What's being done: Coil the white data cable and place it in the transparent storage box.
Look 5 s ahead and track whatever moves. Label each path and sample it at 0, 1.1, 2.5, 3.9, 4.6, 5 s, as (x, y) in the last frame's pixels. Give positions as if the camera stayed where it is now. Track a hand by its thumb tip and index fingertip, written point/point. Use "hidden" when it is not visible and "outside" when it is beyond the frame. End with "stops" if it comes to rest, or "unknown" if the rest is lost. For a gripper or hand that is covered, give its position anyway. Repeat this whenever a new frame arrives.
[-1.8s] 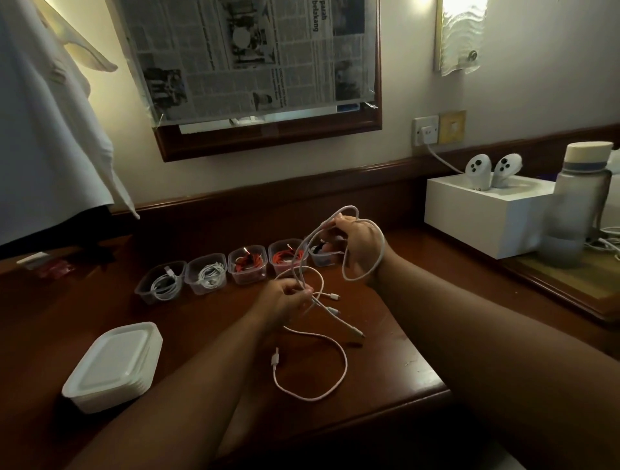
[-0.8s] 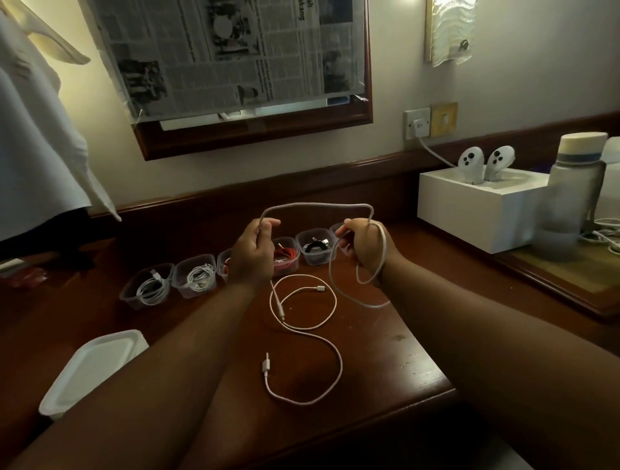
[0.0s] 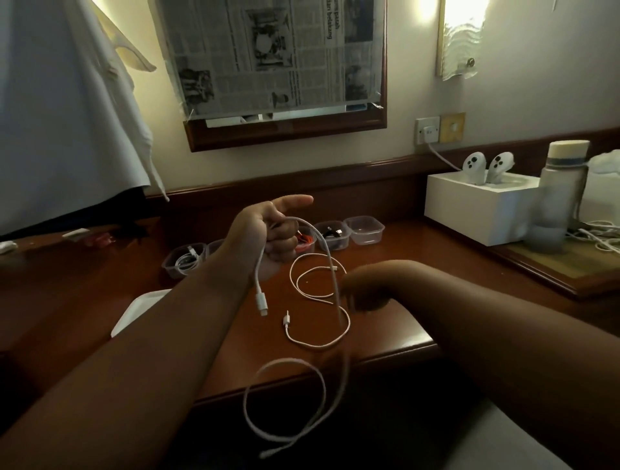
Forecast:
white data cable: (332, 271) (327, 324) (350, 268) (357, 239) (355, 208) (336, 248)
left hand: (283, 220)/(310, 208) (308, 245)/(324, 252) (340, 257)/(350, 263) (339, 274)/(344, 278) (339, 260)/(351, 258) (332, 262)/(332, 238)
right hand: (344, 301)/(336, 298) (309, 231)/(324, 240) (344, 231)/(329, 241) (339, 259)/(347, 268) (337, 215)/(327, 221) (326, 254)/(328, 272)

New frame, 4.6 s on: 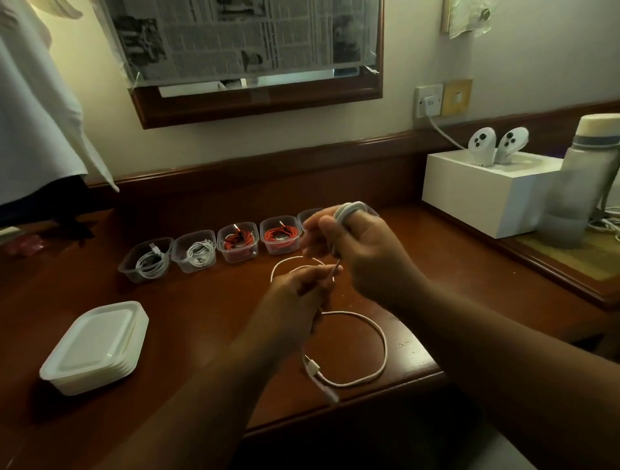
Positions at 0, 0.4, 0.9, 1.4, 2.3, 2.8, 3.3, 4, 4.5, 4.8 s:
white data cable: (349, 210) (324, 260) (324, 274) (304, 257) (303, 264) (302, 252) (304, 259) (303, 252) stops
left hand: (327, 278)/(342, 274) (318, 279)/(318, 247) (308, 257)/(302, 276) (295, 248)/(291, 264) (291, 258)/(288, 258) (300, 255)/(298, 241) (290, 253)/(292, 240) (288, 258)/(289, 243) (287, 250)/(288, 251) (294, 254)/(294, 249)
right hand: (324, 222)/(310, 230) (310, 268)/(314, 293) (304, 249)/(296, 268) (295, 237)/(295, 252) (302, 236)/(303, 252) (309, 225)/(302, 237) (304, 235)/(306, 247) (310, 231)/(304, 241) (317, 230)/(311, 234) (315, 231)/(306, 236)

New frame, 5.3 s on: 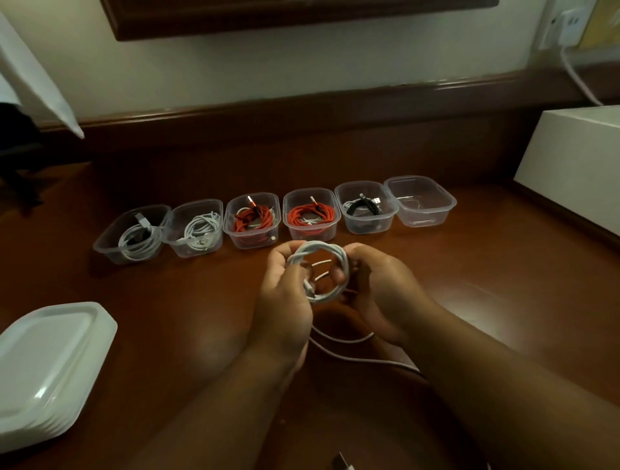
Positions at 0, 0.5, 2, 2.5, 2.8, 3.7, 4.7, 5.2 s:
white data cable: (320, 271) (337, 271) (413, 197) stops
white data cable: (356, 360) (356, 360) (356, 360) (371, 321) (365, 353) hidden hidden hidden
left hand: (304, 263)/(314, 243) (329, 270)/(325, 243) (416, 264)/(405, 239) (366, 246)/(364, 234) (315, 276)/(314, 253) unknown
right hand: (340, 249)/(328, 261) (356, 261)/(358, 260) (428, 185)/(432, 186) (430, 199)/(425, 210) (400, 286)/(402, 290) (480, 263)/(442, 308) (470, 391)/outside (450, 409)/outside

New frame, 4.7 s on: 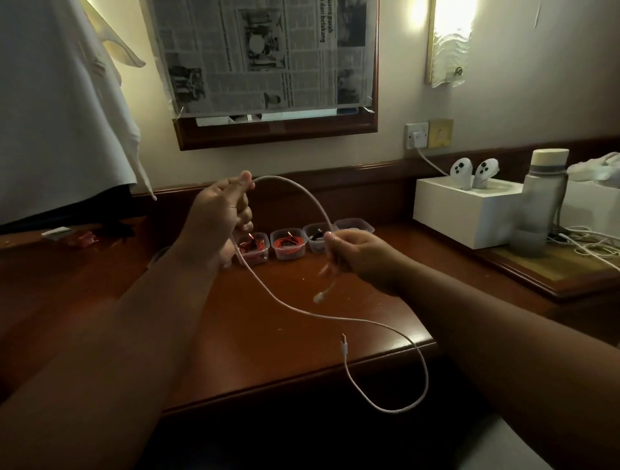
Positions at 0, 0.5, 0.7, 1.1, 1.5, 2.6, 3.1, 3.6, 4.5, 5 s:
white data cable: (291, 307) (256, 339) (283, 338) (286, 333) (311, 320) (322, 236) (311, 263) (321, 250) (330, 234) (317, 265)
left hand: (245, 175)/(253, 186) (281, 215)/(298, 213) (319, 253)/(321, 261) (296, 229)/(303, 238) (321, 266)/(332, 271) (311, 259)/(318, 262) (309, 255)/(316, 253) (317, 271)/(320, 277) (321, 270)/(328, 269) (326, 262)/(322, 258)
right hand: (325, 238)/(325, 260) (324, 246)/(327, 263) (315, 262)/(321, 278) (320, 263)/(329, 281) (325, 210)/(310, 215) (311, 243)/(321, 253) (317, 240)/(318, 242) (308, 252)/(317, 266) (324, 228)/(312, 245) (313, 239)/(316, 276)

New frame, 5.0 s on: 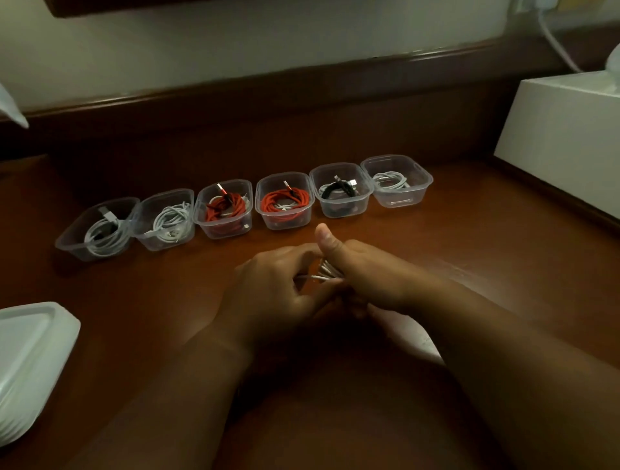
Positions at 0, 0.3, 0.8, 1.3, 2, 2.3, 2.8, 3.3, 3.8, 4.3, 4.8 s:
white data cable: (327, 271) (319, 265) (326, 269) (324, 264) (333, 256) (331, 246) (334, 254) (343, 244) (345, 229) (317, 236) (316, 235)
left hand: (346, 277)/(338, 263) (343, 267)/(318, 269) (317, 236)/(310, 265) (312, 239)/(298, 270) (295, 233)/(302, 225) (303, 240)/(322, 233) (330, 256)/(329, 225) (326, 259)/(319, 239) (321, 241)/(319, 238) (307, 242)/(314, 234) (301, 235)/(306, 231)
right hand: (319, 224)/(323, 297) (314, 222)/(323, 294) (320, 224)/(313, 257) (317, 231)/(306, 233) (332, 214)/(325, 222) (334, 207)/(327, 212) (331, 217)/(327, 222) (346, 206)/(343, 210) (360, 199)/(352, 204) (330, 218)/(332, 214) (331, 222)/(323, 214)

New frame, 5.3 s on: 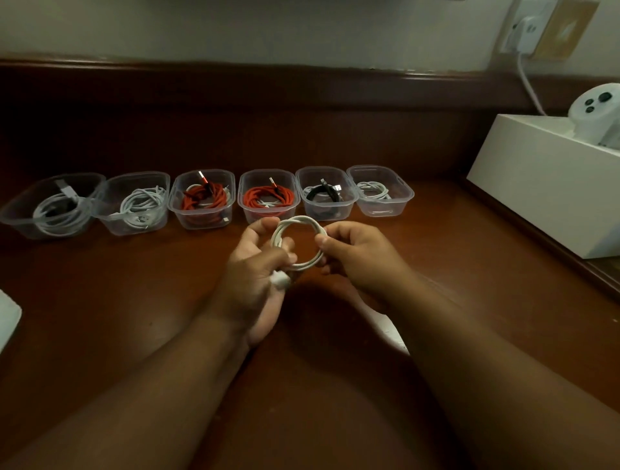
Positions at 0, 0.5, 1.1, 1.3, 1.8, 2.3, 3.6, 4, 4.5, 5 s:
white data cable: (373, 192) (373, 192) (373, 192) (373, 192) (373, 192) (373, 192) (373, 192) (373, 192) (398, 236) (228, 382)
white data cable: (298, 243) (310, 229) (312, 239) (349, 260) (403, 252) (394, 178) (391, 181) (391, 181) (429, 248) (280, 410)
transparent storage box: (380, 191) (380, 191) (380, 191) (380, 191) (380, 191) (380, 191) (378, 185) (379, 186) (414, 237) (260, 393)
left hand: (297, 256)/(288, 219) (310, 243)/(299, 228) (287, 240)/(292, 217) (317, 248)/(344, 225) (385, 244)/(405, 228) (368, 177)/(379, 179) (383, 204)/(378, 192) (387, 209)/(383, 193) (417, 256)/(421, 207) outside/(250, 302)
right hand: (316, 240)/(310, 245) (320, 240)/(308, 243) (323, 257)/(315, 255) (350, 280)/(343, 277) (423, 235)/(409, 251) (405, 181)/(396, 186) (394, 175)/(391, 175) (402, 184)/(404, 173) (444, 233)/(441, 242) (298, 336)/(297, 321)

